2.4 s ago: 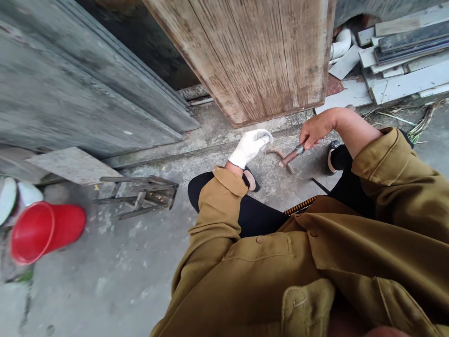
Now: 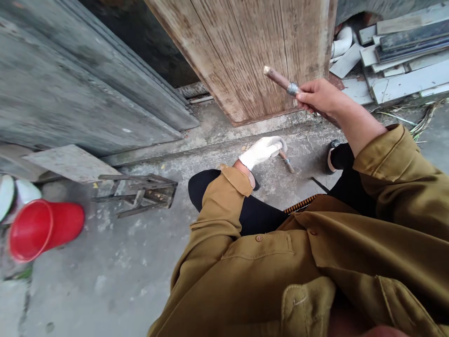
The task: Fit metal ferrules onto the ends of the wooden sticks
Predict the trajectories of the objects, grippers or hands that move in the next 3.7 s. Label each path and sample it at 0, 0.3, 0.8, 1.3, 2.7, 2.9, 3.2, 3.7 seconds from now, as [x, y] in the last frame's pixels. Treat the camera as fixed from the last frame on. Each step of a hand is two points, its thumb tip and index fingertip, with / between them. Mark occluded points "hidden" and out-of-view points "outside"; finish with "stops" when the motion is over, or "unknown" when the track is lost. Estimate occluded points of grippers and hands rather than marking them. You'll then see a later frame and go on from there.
wire-wrapped brown wooden stick: [297, 93] [304, 150] [297, 103] hidden [294, 88] [296, 97] [293, 156] [308, 164]
curved sickle with short handle stub: [283, 153] [276, 150] [284, 155] [278, 150] [277, 152] [278, 153] [275, 149] [280, 165]
left hand: [286, 143]/[284, 150] [277, 143]/[276, 148] [290, 150]/[286, 157] [278, 142]/[277, 148] [279, 140]/[278, 147] [281, 146]/[281, 152] [274, 139]/[273, 146] [282, 157]/[284, 160]
right hand: [291, 102]/[297, 108] [307, 150]/[309, 150] [289, 107]/[299, 109] unknown

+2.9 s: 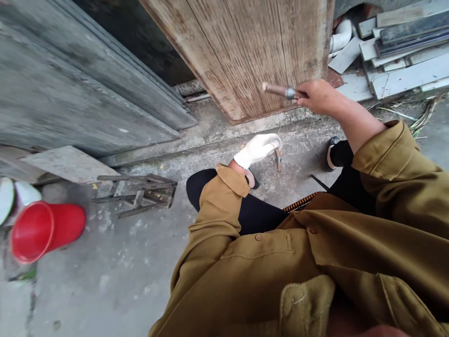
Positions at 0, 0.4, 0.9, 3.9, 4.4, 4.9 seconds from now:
wire-wrapped brown wooden stick: [295, 94] [291, 154] [307, 162] [305, 142] [304, 114] hidden
curved sickle with short handle stub: [277, 152] [273, 147] [279, 164] [279, 176] [284, 177] [279, 175]
left hand: [280, 144]/[279, 150] [272, 138]/[271, 144] [281, 156]/[283, 159] [289, 162]/[289, 166] [293, 160]/[294, 167] [287, 154]/[286, 162]
right hand: [298, 102]/[301, 102] [298, 155]/[301, 156] [312, 162]/[313, 163] [295, 135]/[301, 134] [303, 127]/[307, 130] unknown

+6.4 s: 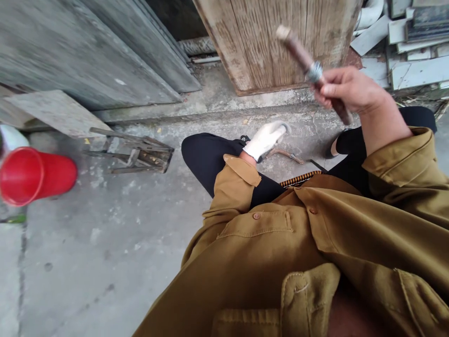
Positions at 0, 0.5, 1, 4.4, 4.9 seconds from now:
wire-wrapped brown wooden stick: [317, 77] [306, 145] [314, 87] hidden [316, 72]
curved sickle with short handle stub: [275, 152] [273, 152] [289, 151] [281, 145] [283, 143]
left hand: [286, 128]/[289, 134] [278, 124]/[274, 134] [299, 143]/[290, 151] [282, 129]/[284, 131] [286, 127]/[291, 129]
right hand: [314, 101]/[319, 102] [313, 150]/[313, 148] [315, 100]/[316, 102] unknown

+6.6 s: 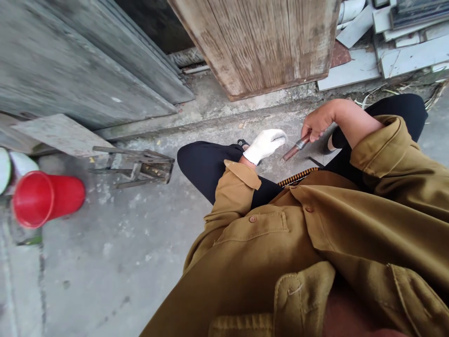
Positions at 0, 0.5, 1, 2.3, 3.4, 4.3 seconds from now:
wire-wrapped brown wooden stick: [302, 141] [288, 105] [290, 124] [275, 123] [294, 140] [287, 89]
left hand: [284, 140]/[285, 142] [285, 133]/[285, 137] [284, 128]/[284, 129] [267, 117]/[271, 120] [291, 136]/[286, 141] [287, 130]/[285, 138]
right hand: [313, 140]/[310, 143] [288, 116]/[293, 113] [294, 131]/[293, 127] [279, 134]/[280, 133] [301, 149]/[303, 145] [285, 101]/[291, 103]

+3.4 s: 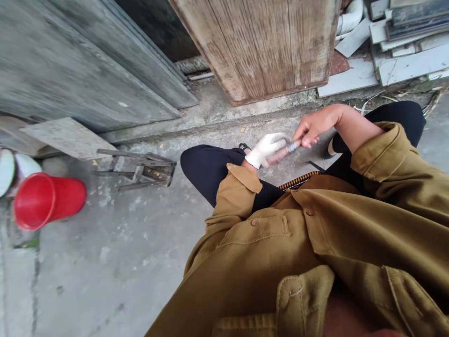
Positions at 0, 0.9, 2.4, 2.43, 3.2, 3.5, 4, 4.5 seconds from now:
wire-wrapped brown wooden stick: [295, 144] [289, 95] [287, 111] [286, 107] [277, 95] [293, 96] [291, 98] [304, 146]
curved sickle with short handle stub: [284, 140] [280, 144] [295, 130] [295, 130] [289, 141] stops
left hand: [292, 140]/[287, 145] [288, 134]/[287, 142] [279, 141]/[281, 124] [281, 143]/[282, 124] [290, 125]/[291, 119] [287, 132]/[285, 138] [286, 133]/[284, 139] [282, 137]/[284, 139]
right hand: [302, 153]/[304, 149] [287, 106]/[293, 108] [292, 123]/[284, 123] [292, 121]/[283, 120] [275, 105]/[277, 107] [295, 106]/[295, 109] [288, 104]/[295, 110] [310, 148]/[309, 149]

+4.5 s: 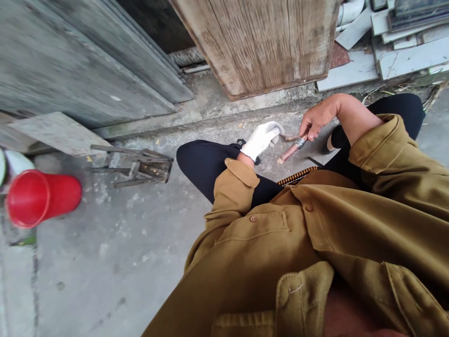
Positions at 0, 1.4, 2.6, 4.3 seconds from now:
wire-wrapped brown wooden stick: [302, 141] [288, 111] [296, 94] [349, 69]
left hand: [280, 132]/[282, 135] [288, 130]/[287, 139] [275, 126]/[277, 126] unknown
right hand: [309, 144]/[307, 145] [273, 127]/[276, 121] [275, 108]/[284, 105] [322, 80]/[332, 88]

